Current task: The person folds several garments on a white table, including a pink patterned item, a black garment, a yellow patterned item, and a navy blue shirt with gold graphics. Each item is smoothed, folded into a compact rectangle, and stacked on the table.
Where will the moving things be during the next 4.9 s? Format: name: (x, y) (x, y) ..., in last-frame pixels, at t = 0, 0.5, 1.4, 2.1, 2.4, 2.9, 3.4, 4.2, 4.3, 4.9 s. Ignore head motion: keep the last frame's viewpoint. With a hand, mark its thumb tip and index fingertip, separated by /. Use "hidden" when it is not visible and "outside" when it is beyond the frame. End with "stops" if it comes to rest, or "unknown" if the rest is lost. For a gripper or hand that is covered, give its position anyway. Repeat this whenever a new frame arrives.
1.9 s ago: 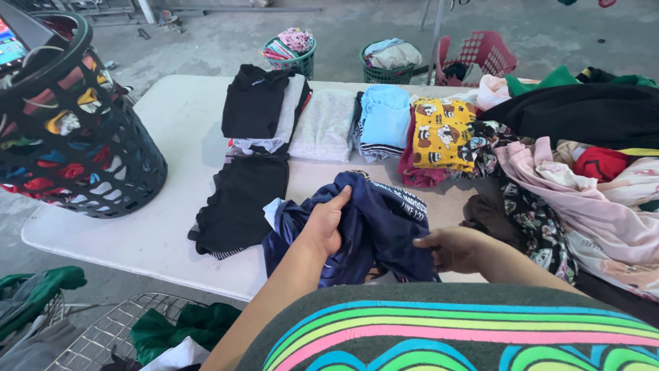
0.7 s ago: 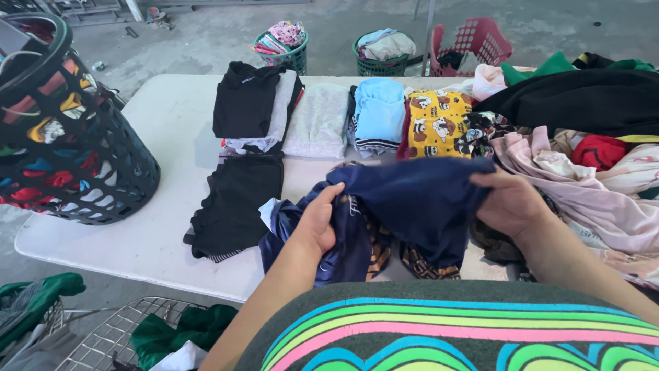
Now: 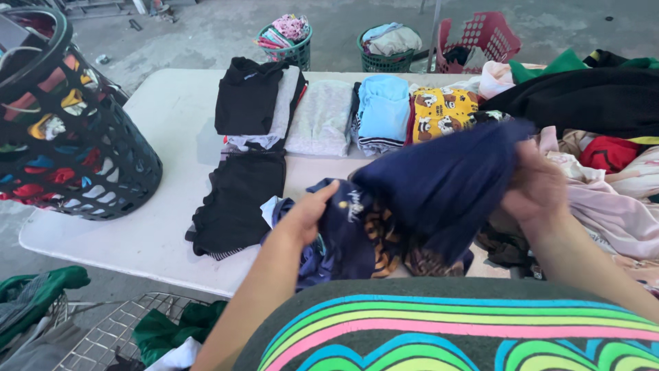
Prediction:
navy blue jersey with gold graphics: (396, 201) (385, 207) (403, 215) (421, 196) (389, 224) (388, 222) (396, 235) (405, 204) (416, 202) (416, 224)
left hand: (336, 185)/(351, 196) (316, 187)/(322, 190) (277, 187)/(280, 185) (307, 173)/(324, 176) (326, 193)/(337, 202) (304, 203)/(315, 202) (324, 268)/(309, 247) (281, 170)/(289, 163) (278, 174)/(288, 166) (302, 209)/(303, 212)
right hand: (501, 153)/(482, 149) (481, 173)/(466, 173) (548, 166)/(537, 170) (593, 155)/(558, 136) (484, 184)/(450, 197) (470, 192)/(444, 200) (472, 204)/(462, 208) (565, 152)/(523, 151) (581, 151)/(532, 156) (544, 197)/(508, 206)

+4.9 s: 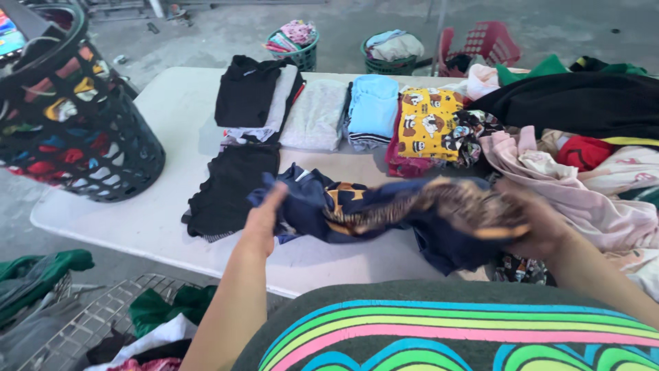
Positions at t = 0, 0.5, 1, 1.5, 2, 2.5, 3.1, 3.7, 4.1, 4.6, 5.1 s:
navy blue jersey with gold graphics: (386, 209) (383, 203) (353, 200) (358, 214) (356, 204) (349, 211) (345, 179) (345, 204) (360, 215) (359, 208) (370, 226)
left hand: (281, 191)/(285, 195) (230, 197)/(225, 196) (210, 171)/(226, 157) (220, 143)/(242, 140) (261, 157)/(275, 162) (317, 215)/(309, 206) (248, 179)/(252, 173) (238, 180)/(243, 180) (264, 216)/(259, 213) (240, 184)/(248, 183) (242, 213)/(229, 196)
right hand: (504, 188)/(473, 197) (534, 162)/(526, 146) (528, 184)/(526, 167) (574, 154)/(542, 156) (468, 177)/(455, 179) (392, 233)/(406, 222) (469, 170)/(464, 158) (479, 199)/(470, 200) (476, 231)/(475, 237) (512, 192)/(507, 193) (535, 266)/(558, 259)

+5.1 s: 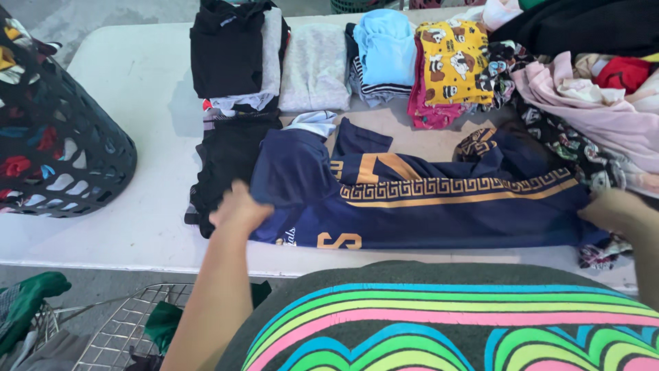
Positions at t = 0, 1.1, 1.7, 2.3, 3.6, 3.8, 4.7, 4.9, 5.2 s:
navy blue jersey with gold graphics: (412, 198) (401, 202) (408, 169) (417, 159) (395, 185) (401, 183) (406, 179) stops
left hand: (267, 208)/(245, 191) (329, 172)/(320, 168) (278, 119)/(282, 114) (279, 104)/(278, 96) (308, 182)/(301, 169) (336, 226)/(332, 197) (341, 203)/(340, 199) stops
right hand: (578, 210)/(599, 200) (506, 170)/(512, 165) (573, 123)/(546, 122) (591, 110)/(572, 100) (523, 211)/(535, 213) (547, 206)/(540, 195) (582, 191)/(588, 176) (542, 211)/(575, 198) (558, 212)/(562, 205)

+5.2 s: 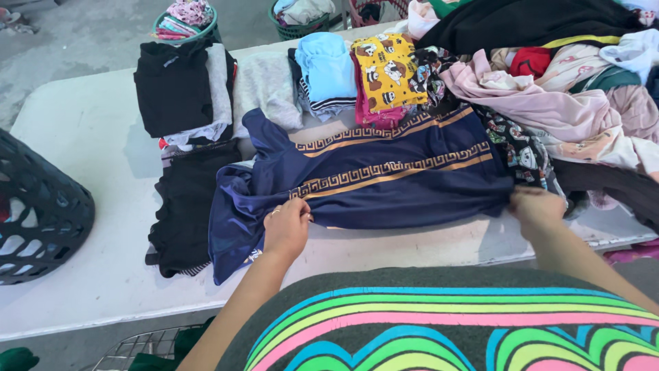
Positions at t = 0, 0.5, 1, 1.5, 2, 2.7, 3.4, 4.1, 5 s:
navy blue jersey with gold graphics: (366, 180) (372, 189) (378, 194) (380, 192) (374, 195) (373, 191) (371, 189) (368, 195) (372, 182)
left hand: (309, 216)/(306, 211) (314, 216)/(310, 203) (314, 213)/(313, 207) (324, 220)/(325, 213) (330, 211)/(325, 201) (304, 207)/(300, 203) (296, 216)/(289, 207) (239, 219)/(248, 210) (225, 190)/(221, 178)
right hand: (510, 192)/(513, 185) (520, 176)/(519, 171) (475, 179)/(476, 167) (511, 152)/(485, 149) (472, 175)/(458, 169) (491, 177)/(493, 160) (478, 184)/(499, 174) (481, 156)/(453, 158) (515, 105)/(497, 102)

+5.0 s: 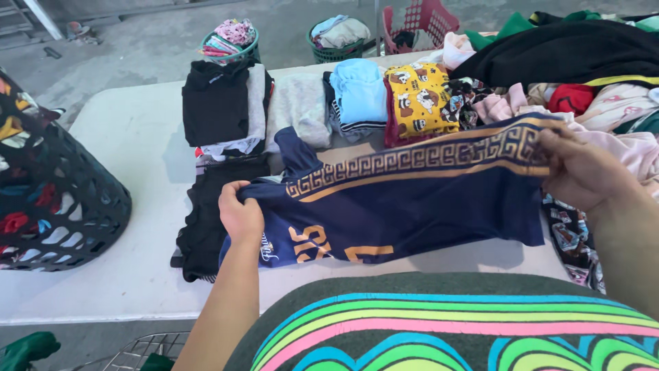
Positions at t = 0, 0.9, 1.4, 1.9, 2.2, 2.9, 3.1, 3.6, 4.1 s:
navy blue jersey with gold graphics: (389, 201) (403, 206) (402, 214) (417, 196) (410, 200) (415, 201) (418, 190) (408, 218) (388, 141)
left hand: (247, 198)/(244, 186) (318, 198)/(330, 215) (321, 211)/(332, 220) (279, 195)/(288, 188) (274, 203)/(272, 195) (251, 199)/(257, 193) (254, 213)/(262, 210) (296, 196)/(297, 193) (237, 192)/(245, 190)
right hand: (540, 136)/(522, 131) (526, 182)/(493, 193) (493, 228)/(479, 221) (559, 168)/(543, 160) (571, 168)/(548, 169) (588, 133)/(562, 146) (583, 136)/(559, 145) (517, 167)/(518, 171) (542, 132)/(534, 135)

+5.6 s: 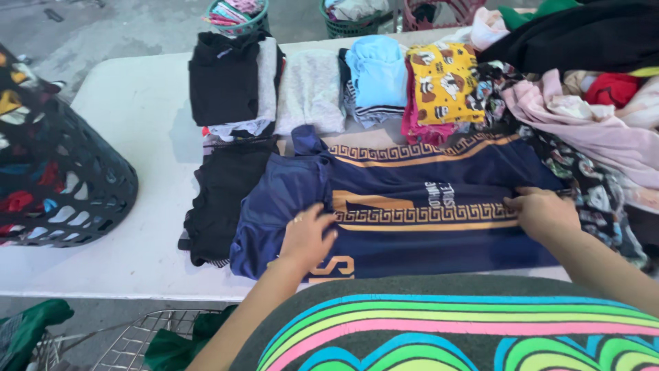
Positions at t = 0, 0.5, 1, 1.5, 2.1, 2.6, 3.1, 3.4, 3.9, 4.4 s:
navy blue jersey with gold graphics: (396, 211) (405, 210) (391, 207) (406, 208) (406, 207) (398, 206) (397, 226) (395, 226) (393, 228) (362, 228)
left hand: (332, 235)/(332, 213) (278, 190)/(276, 185) (261, 208)/(269, 218) (268, 177)/(262, 171) (279, 158)/(273, 158) (268, 173)/(263, 168) (267, 230)/(267, 226) (332, 221)/(331, 203) (360, 240)/(341, 199) (378, 199)/(379, 198)
right hand: (521, 211)/(508, 202) (349, 183)/(345, 187) (323, 219)/(315, 210) (429, 162)/(431, 156) (498, 149)/(503, 142) (543, 158)/(548, 159) (558, 223)/(550, 220) (525, 188)/(545, 188) (533, 200)/(577, 200) (432, 201)/(440, 184)

